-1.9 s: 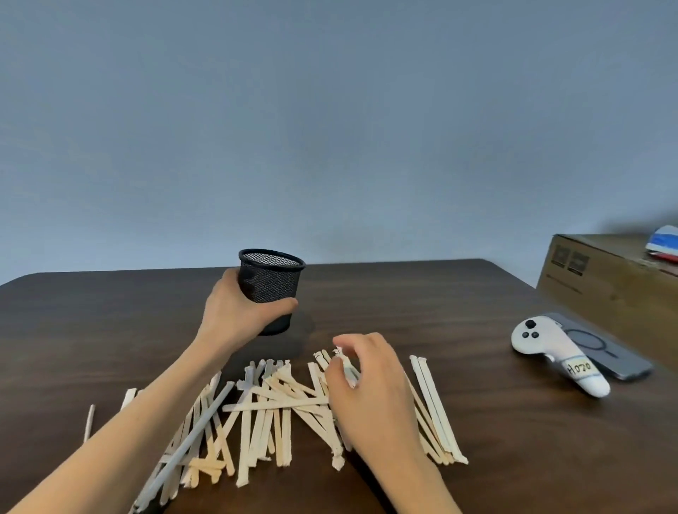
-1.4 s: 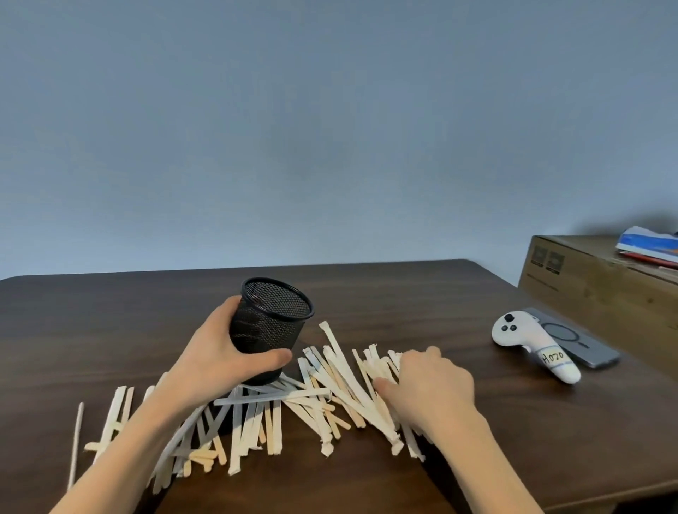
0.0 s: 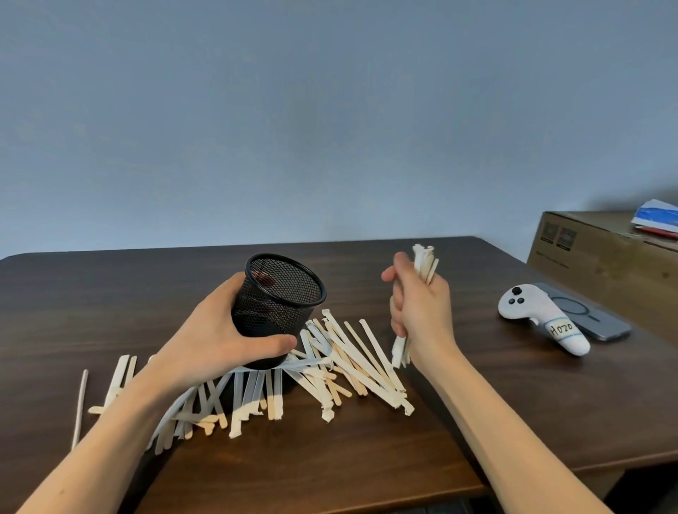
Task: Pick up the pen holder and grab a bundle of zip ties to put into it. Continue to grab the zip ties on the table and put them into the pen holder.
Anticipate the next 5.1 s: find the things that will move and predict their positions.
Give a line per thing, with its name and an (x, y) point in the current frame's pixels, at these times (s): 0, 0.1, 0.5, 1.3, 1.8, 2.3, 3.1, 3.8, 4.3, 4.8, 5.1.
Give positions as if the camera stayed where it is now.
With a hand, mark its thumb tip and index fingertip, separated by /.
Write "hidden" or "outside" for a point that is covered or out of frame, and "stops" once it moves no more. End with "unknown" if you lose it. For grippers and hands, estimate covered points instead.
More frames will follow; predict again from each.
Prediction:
black mesh pen holder: (274, 308) (275, 310) (282, 308) (260, 301) (262, 300) (264, 298) (265, 299) (264, 305) (236, 301) (213, 309) (213, 309)
bundle of pale sticks: (414, 303) (412, 284) (326, 272) (300, 288) (304, 285) (304, 283) (309, 287) (307, 302) hidden hidden hidden
bundle of pale sticks: (366, 366) (366, 366) (366, 366) (361, 351) (386, 305) (387, 301) (381, 310) (384, 231) hidden hidden hidden
bundle of pale sticks: hidden hidden hidden hidden (334, 364) (334, 364) (334, 364) (334, 364) (334, 364) (316, 355) (313, 353)
left hand: (294, 346)/(284, 294) (293, 348)/(285, 294) (296, 349)/(289, 291) (282, 336)/(266, 286) (284, 337)/(269, 286) (283, 338)/(271, 284) (286, 340)/(271, 281) (282, 350)/(270, 280) (256, 348)/(244, 289) (229, 354)/(221, 289) (229, 354)/(219, 288)
right hand: (398, 255)/(384, 279) (414, 238)/(395, 265) (327, 221)/(320, 264) (355, 344)/(371, 342) (380, 288)/(374, 287) (368, 261)/(369, 268) (362, 263)/(360, 278) (410, 191)/(385, 217) (351, 262)/(349, 277) (296, 340)/(326, 329) (293, 344)/(333, 334)

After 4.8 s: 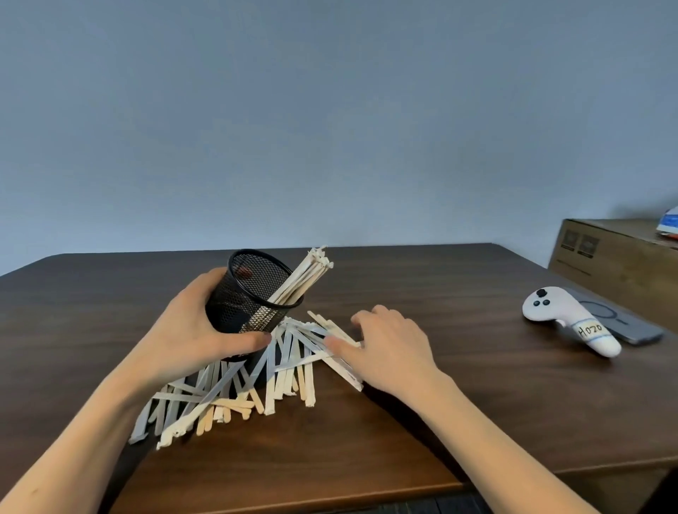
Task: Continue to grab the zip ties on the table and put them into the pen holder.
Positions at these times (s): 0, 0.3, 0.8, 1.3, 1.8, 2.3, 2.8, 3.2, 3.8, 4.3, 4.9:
black mesh pen holder: (250, 301) (250, 301) (252, 304) (252, 303) (254, 302) (253, 304) (255, 305) (261, 302) (215, 308) (192, 323) (183, 326)
bundle of pale sticks: (344, 350) (341, 347) (337, 338) (358, 315) (385, 296) (385, 309) (414, 240) (305, 253) hidden hidden hidden
bundle of pale sticks: hidden hidden hidden (289, 365) (289, 365) (289, 365) (289, 365) (289, 365) (289, 365) (316, 364) (314, 318)
left hand: (267, 342)/(256, 284) (266, 343)/(253, 283) (269, 345)/(255, 285) (269, 343)/(255, 284) (270, 343)/(257, 283) (270, 345)/(256, 284) (272, 349)/(259, 284) (276, 345)/(261, 283) (232, 347)/(221, 287) (208, 368)/(197, 303) (197, 372)/(197, 308)
right hand: (326, 334)/(353, 326) (324, 337)/(359, 331) (350, 345)/(347, 328) (350, 314)/(361, 320) (364, 260)/(362, 276) (345, 283)/(367, 312) (423, 208)/(391, 235) (293, 196)/(284, 238) (278, 345)/(337, 315) (321, 348)/(318, 338) (306, 309)/(311, 322)

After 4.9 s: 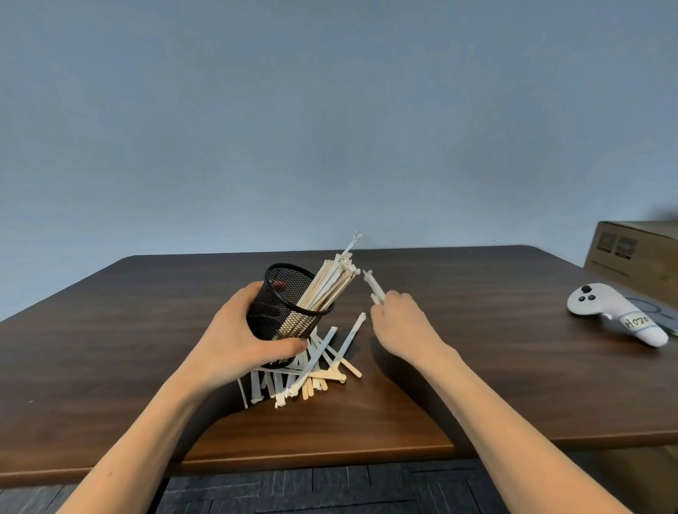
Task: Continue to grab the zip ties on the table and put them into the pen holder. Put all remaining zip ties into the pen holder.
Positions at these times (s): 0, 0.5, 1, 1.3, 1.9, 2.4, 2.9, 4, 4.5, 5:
black mesh pen holder: (286, 311) (277, 310) (283, 312) (275, 313) (220, 315) (224, 320) (226, 321) (224, 321) (224, 319) (206, 312)
bundle of pale sticks: (389, 307) (397, 299) (422, 225) (316, 281) hidden hidden hidden hidden hidden hidden
bundle of pale sticks: hidden hidden (326, 363) (326, 363) (312, 356) (334, 348) (334, 331) (359, 259) (230, 287) hidden
left hand: (305, 347)/(291, 297) (295, 348)/(281, 296) (300, 352)/(286, 295) (294, 351)/(279, 291) (239, 354)/(229, 302) (242, 357)/(229, 300) (245, 359)/(234, 300) (245, 360)/(232, 299) (242, 355)/(227, 297) (230, 341)/(209, 295)
right hand: (377, 300)/(381, 312) (381, 266)/(375, 298) (426, 197)/(400, 223) (297, 225)/(318, 227) (294, 340)/(331, 341) (331, 332)/(336, 326) (346, 327)/(344, 317) (373, 227)/(349, 250) (236, 211)/(250, 240) (245, 373)/(304, 351)

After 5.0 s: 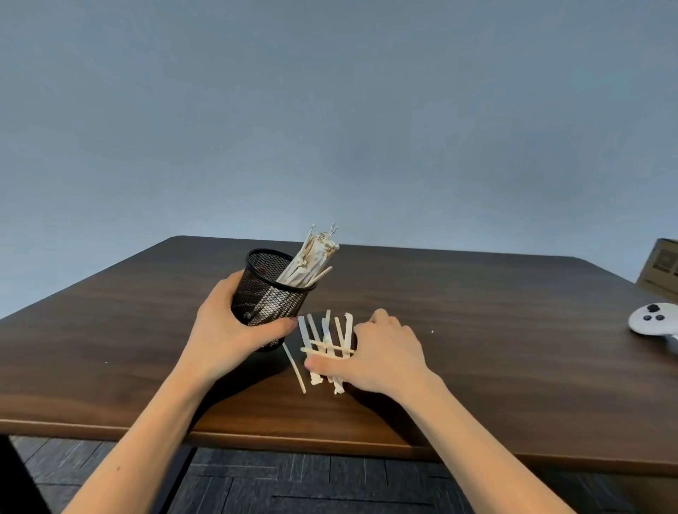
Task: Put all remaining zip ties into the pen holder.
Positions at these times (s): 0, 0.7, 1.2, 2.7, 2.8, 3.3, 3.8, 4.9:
black mesh pen holder: (269, 294) (275, 299) (274, 297) (282, 305) (280, 302) (230, 294) (234, 304) (236, 304)
bundle of pale sticks: (329, 350) (365, 321) (390, 274) (363, 220) (318, 250) hidden hidden hidden
pair of wooden sticks: hidden hidden hidden hidden hidden hidden (351, 324) (374, 278)
left hand: (293, 324)/(270, 278) (296, 333)/(275, 280) (294, 331)/(274, 282) (300, 348)/(285, 279) (299, 344)/(283, 280) (251, 331)/(235, 277) (250, 341)/(235, 285) (253, 343)/(238, 286)
right hand: (306, 357)/(355, 342) (378, 341)/(381, 321) (387, 273)/(391, 280) (366, 190)/(345, 221) (303, 213)/(308, 245) (299, 337)/(346, 308) (360, 327)/(362, 323) (388, 247)/(361, 271)

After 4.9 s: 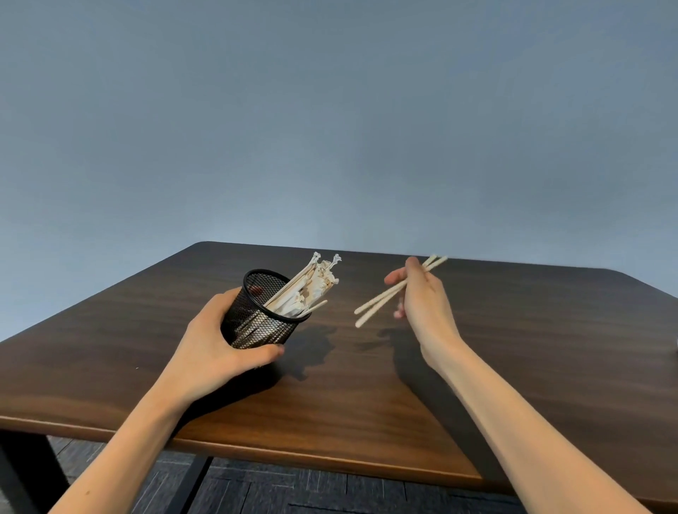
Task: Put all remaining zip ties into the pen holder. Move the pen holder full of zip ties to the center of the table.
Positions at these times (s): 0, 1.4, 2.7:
black mesh pen holder: (262, 314) (405, 332) (497, 283)
left hand: (278, 355)/(263, 295) (403, 347)/(394, 312) (506, 298)/(483, 279)
right hand: (416, 259)/(387, 283) (415, 349)/(418, 307) (506, 303)/(505, 278)

